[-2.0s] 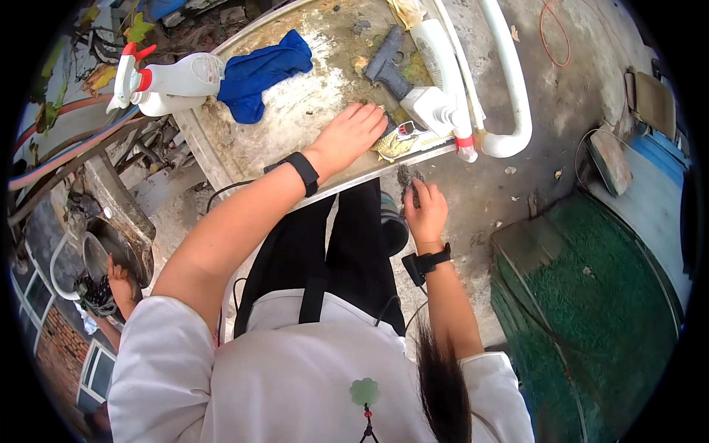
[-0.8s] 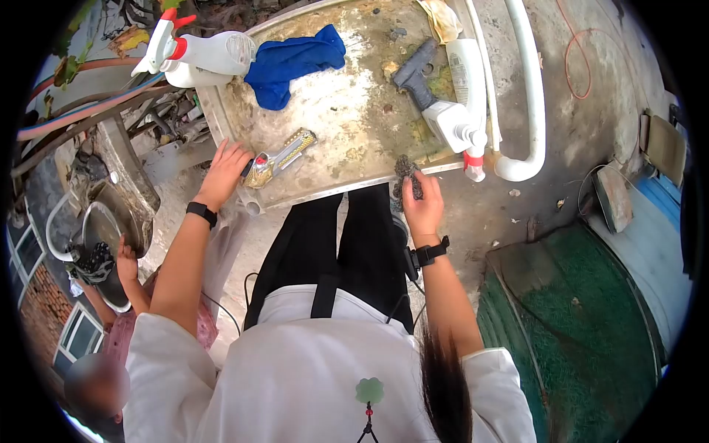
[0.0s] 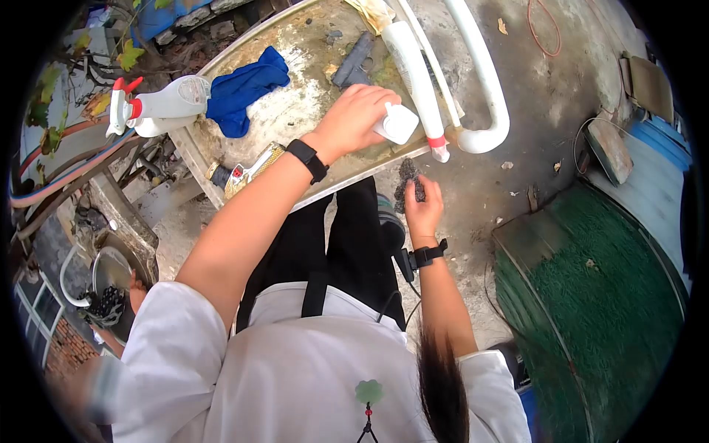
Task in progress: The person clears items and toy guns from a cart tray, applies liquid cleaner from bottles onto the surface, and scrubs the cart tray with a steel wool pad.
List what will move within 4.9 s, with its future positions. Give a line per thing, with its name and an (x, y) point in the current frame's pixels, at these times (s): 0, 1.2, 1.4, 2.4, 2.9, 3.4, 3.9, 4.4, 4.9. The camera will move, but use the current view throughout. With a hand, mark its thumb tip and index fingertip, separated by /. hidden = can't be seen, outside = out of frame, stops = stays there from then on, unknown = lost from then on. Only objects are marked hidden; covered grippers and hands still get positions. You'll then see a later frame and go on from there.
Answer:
steel wool pad: (409, 182) (396, 166) (400, 169) (385, 163) (328, 159) (323, 140) (321, 137) (317, 126) (302, 115)
dark gray toy pistol: (353, 62) (353, 62) (353, 62) (297, 117) (213, 130) stops
white pump bottle: (395, 123) (187, 141) stops
left hand: (384, 133)/(399, 102) (226, 159)/(211, 157) (305, 119)/(290, 105) (289, 138)/(279, 127) (241, 161)/(228, 143) (283, 143)/(267, 98) (248, 123)/(238, 65) stops
right hand: (411, 182)/(418, 176) (398, 169)/(405, 163) (402, 172)/(409, 166) (388, 165)/(394, 157) (340, 169)/(332, 159) (335, 148)/(324, 142) (334, 143)/(324, 137) (331, 132)/(321, 127) (315, 121)/(307, 115)

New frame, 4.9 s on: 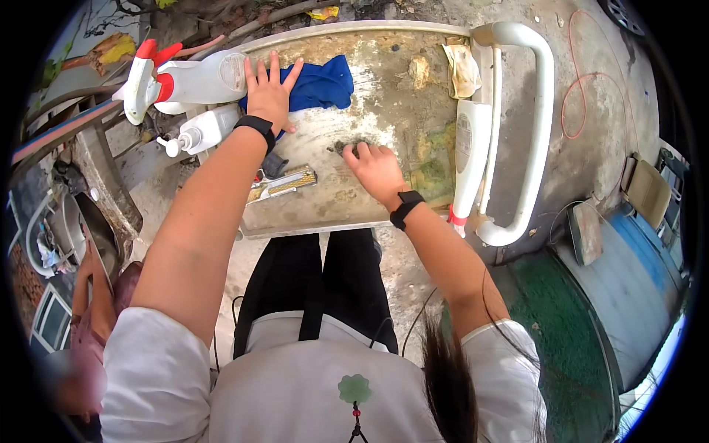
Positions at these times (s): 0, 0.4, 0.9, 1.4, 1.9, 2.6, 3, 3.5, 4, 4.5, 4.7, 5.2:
steel wool pad: (348, 148) (349, 131) (362, 95) (385, 32) (380, 18) (429, 62) (438, 77) (379, 139) (318, 199) (319, 229) (315, 232) (347, 220)
crumpled yellowish wrapper: (462, 70) (462, 70) (462, 70) (462, 70) (462, 70) (462, 70) (454, 51) (373, 106) (278, 150) (205, 195) (199, 195) hidden
right hand: (359, 160)/(354, 152) (360, 145)/(353, 136) (373, 106)/(366, 97) (393, 45)/(397, 39) (393, 37)/(394, 31) (432, 74)/(444, 55) (444, 72)/(462, 54) (387, 143)/(387, 110) (339, 193)/(324, 166) (347, 203)/(347, 191) (348, 207)/(348, 194) (375, 197)/(380, 194)

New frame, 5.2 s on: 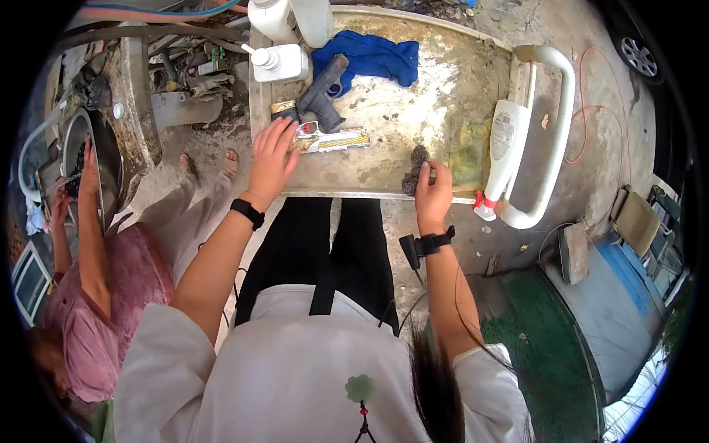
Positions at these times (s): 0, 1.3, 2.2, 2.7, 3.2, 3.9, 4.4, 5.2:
steel wool pad: (418, 171) hidden (428, 167) (429, 166) (434, 157) stops
white labeled spray bottle with red trigger: (506, 148) (441, 150) (369, 0) (364, 5) stops
green algae-stained plastic sheet: (470, 147) (470, 147) (470, 147) (470, 147) (470, 147) (470, 147) (482, 151) (491, 153)
left hand: (293, 150)/(293, 122) (435, 185)/(469, 174) (385, 8)/outside (365, 10)/outside (372, 9)/outside (395, 121)/(406, 93) (390, 162)/(404, 141) (401, 155)/(395, 115)
right hand: (426, 166)/(429, 164) (455, 199)/(443, 192) (417, 186)/(434, 166) (418, 185)/(434, 166) (451, 173)/(468, 164) (509, 136)/(516, 126) (505, 152)/(509, 146) (532, 169)/(540, 164)

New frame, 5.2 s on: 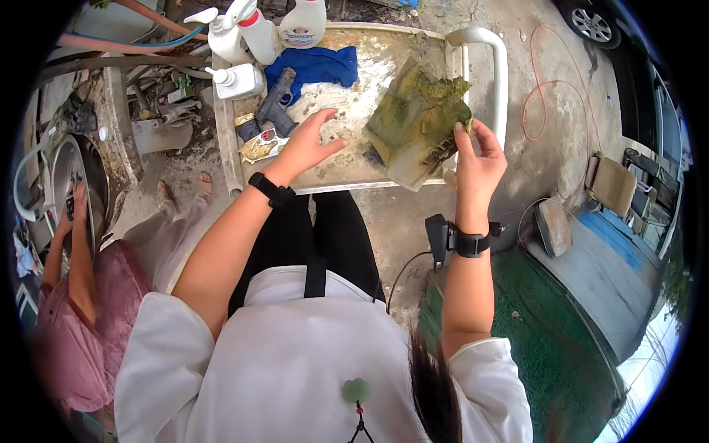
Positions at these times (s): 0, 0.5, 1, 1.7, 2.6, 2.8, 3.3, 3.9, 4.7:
steel wool pad: (373, 155) (373, 155) (373, 155) (386, 133) (386, 123) (383, 122) (382, 131) (374, 127) (412, 78)
white labeled spray bottle with red trigger: (302, 22) (302, 22) (302, 22) (302, 22) (302, 22) outside (326, 29) (296, 83) (296, 83)
green algae-stained plastic sheet: (418, 122) (247, 157) (186, 182) hidden hidden hidden hidden hidden hidden
left hand: (344, 141)/(336, 110) (210, 188)/(212, 173) (176, 207)/(174, 200) (329, 147)/(354, 106) (350, 131)/(373, 94) (361, 7)/outside (355, 36)/(329, 24) (346, 105)/(360, 63) (342, 128)/(364, 72)
right hand: (458, 127)/(467, 123) (311, 152)/(331, 128) (352, 172)/(363, 162) (378, 151)/(387, 133) (392, 138)/(390, 121) (389, 143)/(386, 126) (390, 150)/(383, 131) (385, 141)/(378, 124) (414, 88)/(414, 72)

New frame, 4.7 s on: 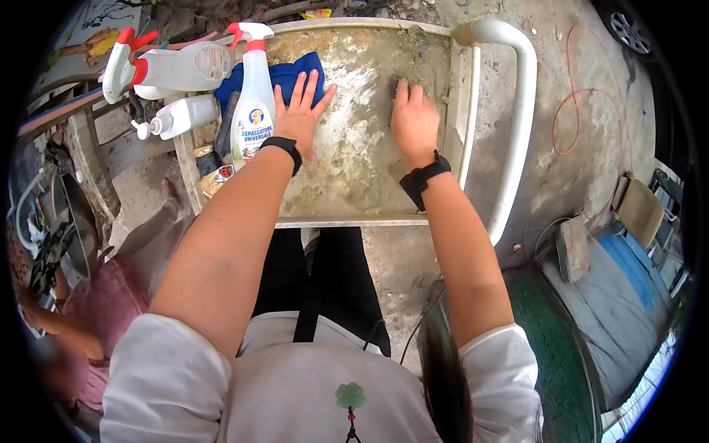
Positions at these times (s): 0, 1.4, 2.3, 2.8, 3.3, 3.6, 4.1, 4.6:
steel wool pad: (399, 91) (372, 152) (416, 163) (414, 131) (420, 120) (414, 59) (422, 53) (421, 63)
right hand: (400, 106)/(401, 83) (387, 161)/(373, 137) (424, 156)/(447, 146) (423, 128)/(447, 126) (428, 111)/(453, 118) (428, 53)/(447, 50) (434, 46)/(457, 45) (429, 52)/(455, 50)

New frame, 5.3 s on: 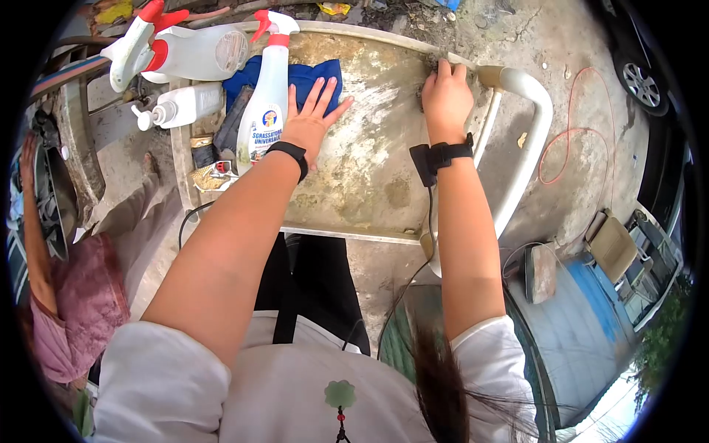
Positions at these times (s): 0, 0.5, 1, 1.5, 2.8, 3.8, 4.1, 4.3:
steel wool pad: (432, 75) (380, 62) (375, 70) (397, 78) (424, 113) (382, 125) (424, 95) (384, 122)
right hand: (429, 77)/(432, 69) (381, 67)/(387, 63) (385, 79)/(388, 72) (400, 83)/(403, 78) (432, 107)/(436, 102) (388, 138)/(389, 130) (427, 103)/(429, 98) (393, 136)/(391, 125)

